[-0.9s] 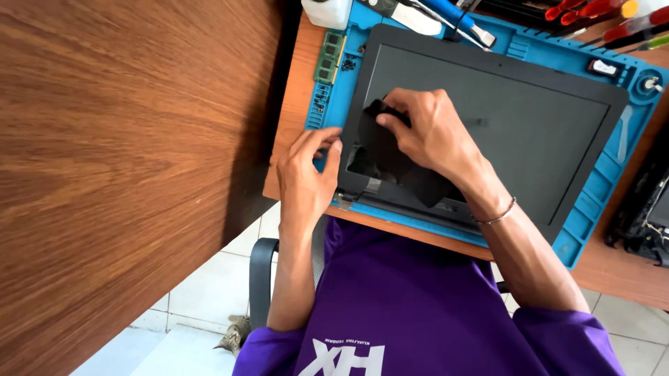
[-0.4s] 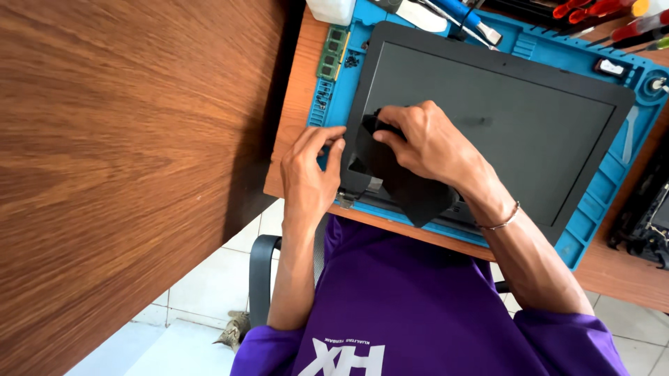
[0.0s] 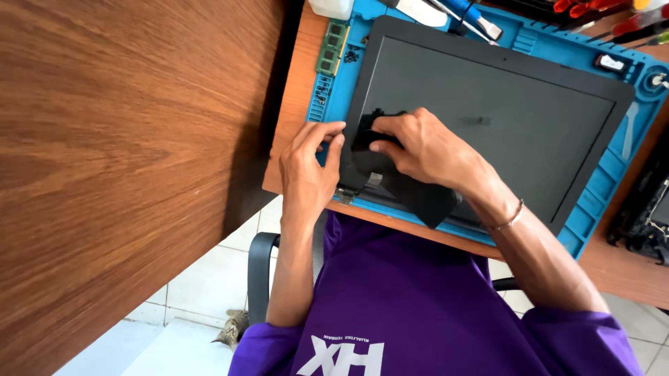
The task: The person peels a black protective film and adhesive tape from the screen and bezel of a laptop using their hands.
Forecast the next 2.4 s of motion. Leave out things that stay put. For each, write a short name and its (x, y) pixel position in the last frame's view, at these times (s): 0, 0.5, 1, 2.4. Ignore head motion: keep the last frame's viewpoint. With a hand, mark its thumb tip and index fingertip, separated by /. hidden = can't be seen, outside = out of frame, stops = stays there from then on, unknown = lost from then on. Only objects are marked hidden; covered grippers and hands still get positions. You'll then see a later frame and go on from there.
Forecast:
black protective film: (406, 178) (401, 179) (421, 169) (413, 156)
left hand: (341, 137)/(342, 124) (341, 138)/(342, 125) (359, 146)/(355, 131) (354, 157)/(349, 148)
right hand: (374, 147)/(381, 139) (361, 160)/(362, 146) (379, 153)/(386, 134) (413, 219)/(418, 187)

